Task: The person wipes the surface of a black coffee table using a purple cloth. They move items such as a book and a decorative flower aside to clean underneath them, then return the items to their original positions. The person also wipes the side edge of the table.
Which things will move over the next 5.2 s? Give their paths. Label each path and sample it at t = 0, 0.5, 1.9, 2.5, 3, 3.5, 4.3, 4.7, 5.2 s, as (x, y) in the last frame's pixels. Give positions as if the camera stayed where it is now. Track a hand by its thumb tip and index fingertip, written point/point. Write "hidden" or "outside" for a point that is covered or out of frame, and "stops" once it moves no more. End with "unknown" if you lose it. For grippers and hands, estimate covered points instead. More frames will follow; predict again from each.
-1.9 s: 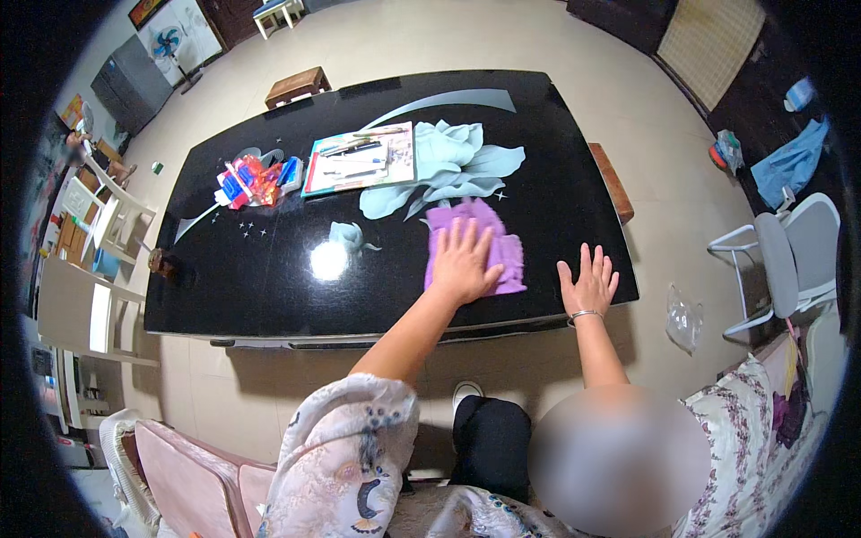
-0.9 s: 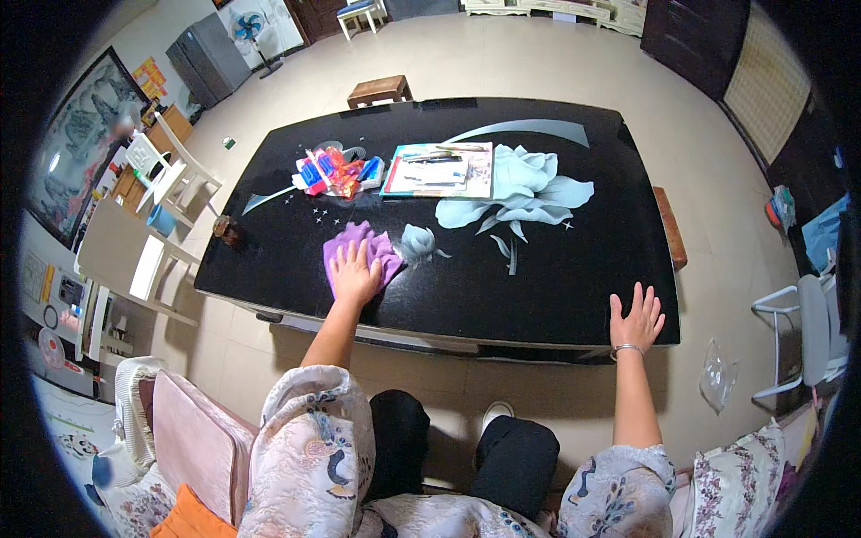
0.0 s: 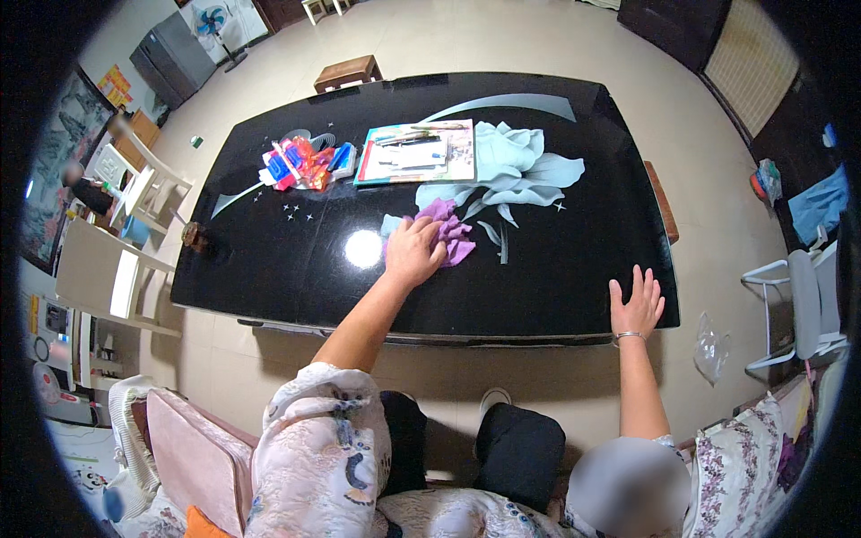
purple cloth: (437, 234) (409, 217) (258, 294) (479, 254) (274, 291) (423, 284) (301, 283) (306, 294) (261, 292)
left hand: (442, 245)/(438, 224) (413, 221)/(404, 201) (269, 291)/(249, 280) (502, 265)/(488, 228) (286, 289)/(265, 271) (456, 293)/(433, 255) (313, 278)/(289, 265) (326, 291)/(300, 279) (270, 289)/(256, 280)
right hand: (616, 283)/(639, 267) (618, 289)/(640, 270) (620, 284)/(642, 268) (617, 282)/(640, 266) (620, 282)/(642, 266) (621, 279)/(643, 263) (630, 273)/(648, 256) (521, 256)/(525, 227) (323, 274)/(322, 247)

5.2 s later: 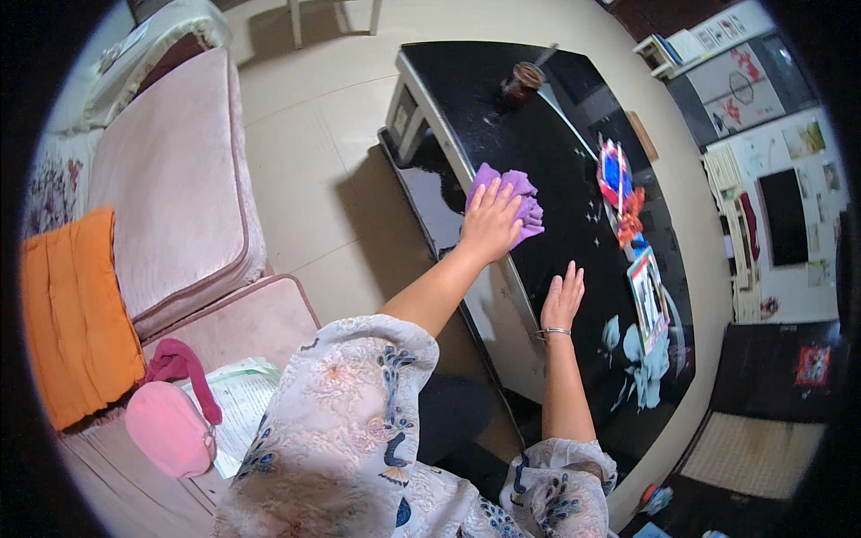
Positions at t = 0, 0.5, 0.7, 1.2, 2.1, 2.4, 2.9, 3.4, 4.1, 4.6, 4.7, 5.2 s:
purple cloth: (504, 206) (483, 177) (495, 205) (455, 143) (471, 165) (436, 108) (427, 80) (411, 63) (414, 78) (454, 139) (434, 114) (437, 125)
left hand: (518, 222)/(516, 196) (505, 193)/(475, 167) (515, 221)/(483, 195) (466, 147)/(439, 132) (485, 168)/(459, 151) (455, 105)/(426, 92) (440, 76)/(412, 67) (417, 57)/(390, 51) (426, 72)/(401, 66) (440, 126)/(444, 125) (427, 106)/(437, 111) (429, 111)/(440, 116)
right hand: (556, 278)/(573, 262) (537, 257)/(561, 240) (536, 259)/(562, 241) (530, 256)/(558, 238) unknown

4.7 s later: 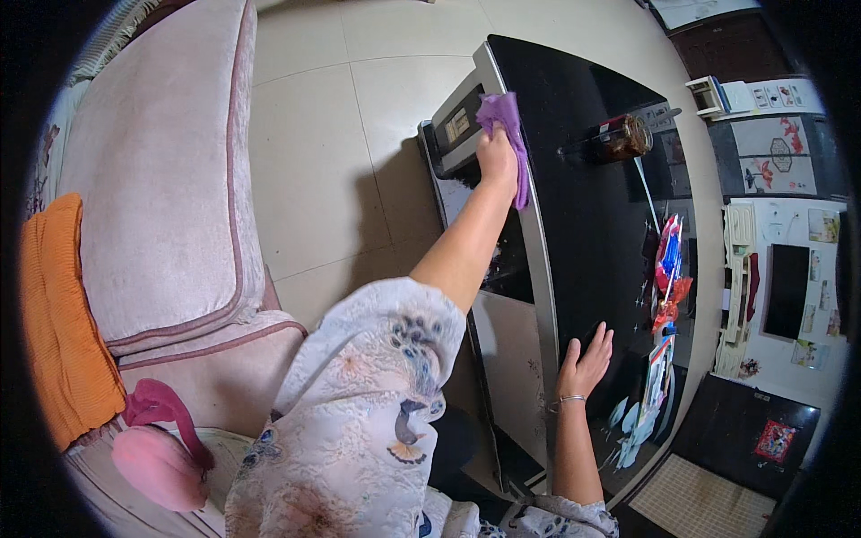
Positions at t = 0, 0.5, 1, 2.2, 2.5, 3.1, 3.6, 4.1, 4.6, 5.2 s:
purple cloth: (504, 137) (506, 153) (507, 160) (517, 246) (457, 173) (501, 183) (499, 184) (502, 146) (499, 142) (496, 119)
left hand: (500, 126)/(508, 132) (502, 133)/(511, 141) (506, 141)/(510, 148) (516, 248)/(512, 223) (471, 168)/(461, 150) (508, 149)/(504, 144) (512, 151)/(508, 142) (516, 159)/(505, 142) (514, 147)/(501, 123) (499, 132)/(496, 118)

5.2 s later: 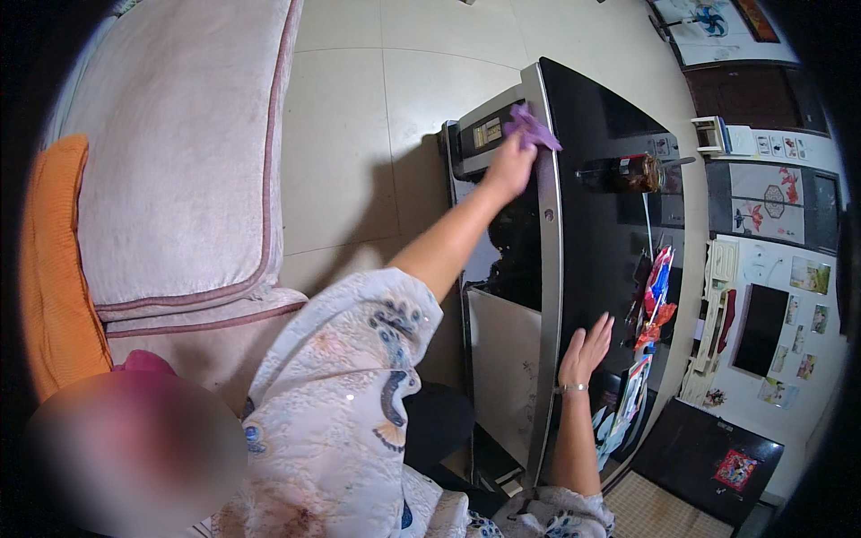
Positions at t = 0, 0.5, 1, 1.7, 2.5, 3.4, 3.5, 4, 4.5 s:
purple cloth: (529, 133) (540, 137) (532, 118) (510, 112) (448, 150) (520, 160) (475, 164) (458, 186) (538, 147)
left hand: (530, 147)/(528, 132) (557, 163)/(554, 134) (560, 137)/(545, 104) (529, 126)/(533, 100) (458, 156)/(459, 158) (539, 191)/(541, 160) (490, 181)/(486, 158) (441, 171)/(457, 165) (546, 170)/(549, 162)
right hand: (578, 330)/(607, 314) (567, 219)/(591, 198) (566, 221)/(593, 199) unknown

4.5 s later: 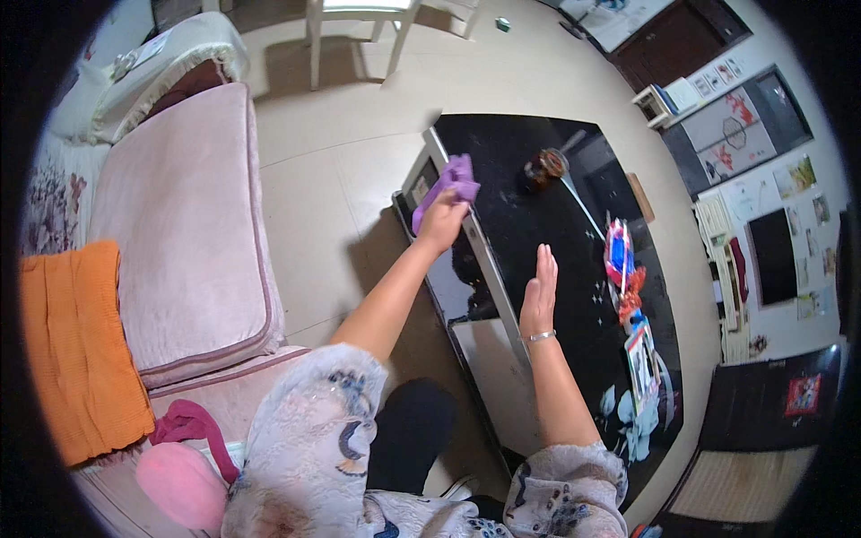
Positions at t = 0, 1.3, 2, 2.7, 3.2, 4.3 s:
purple cloth: (449, 188) (554, 395) (557, 417) (543, 368) (559, 412) (578, 501)
left hand: (461, 203)/(464, 196) (557, 418)/(572, 403) (545, 332)/(561, 318) (555, 316)/(567, 298) (528, 262)/(536, 240) (575, 400)/(593, 385)
right hand: (531, 279)/(543, 248) (616, 475)/(630, 441) (526, 410)/(556, 394) (519, 357)/(536, 339) (529, 408)/(555, 382) (558, 498)/(585, 481)

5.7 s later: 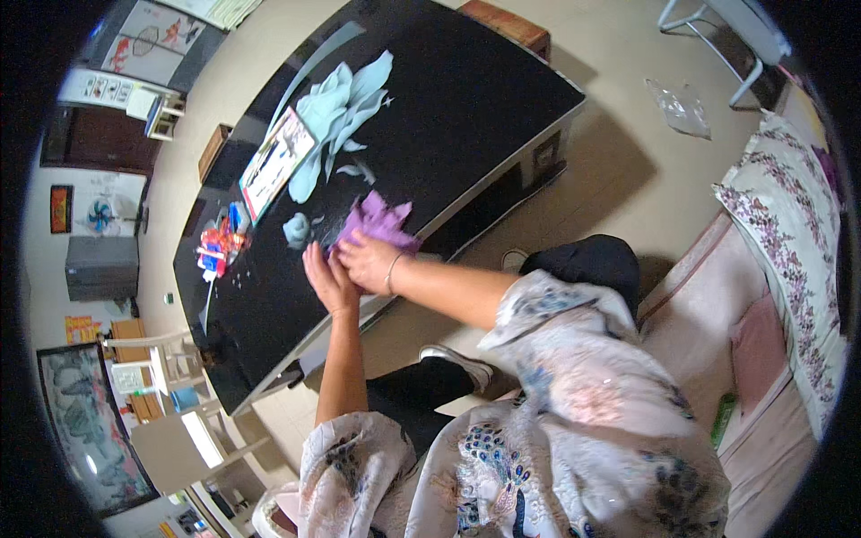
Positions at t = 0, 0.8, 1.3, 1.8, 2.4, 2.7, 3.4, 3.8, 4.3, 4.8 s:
purple cloth: (375, 229) (444, 176) (543, 112) (585, 85) (597, 94) (602, 117) (576, 130) (534, 96) (444, 31) (449, 114)
left hand: (333, 259)/(315, 245) (321, 261)/(304, 249) (325, 264)/(304, 253) (327, 267)/(305, 255) (330, 266)/(308, 255) (331, 267)/(309, 256) (333, 262)/(312, 251) (338, 268)/(318, 254) (347, 277)/(322, 261) (344, 258)/(318, 248)
right hand: (357, 278)/(350, 265) (421, 213)/(400, 200) (549, 134)/(517, 109) (620, 68)/(586, 55) (633, 77)/(609, 60) (628, 84)/(604, 70) (580, 107)/(561, 112) (511, 103)/(533, 75) (424, 34)/(432, 16) (421, 137)/(424, 102)

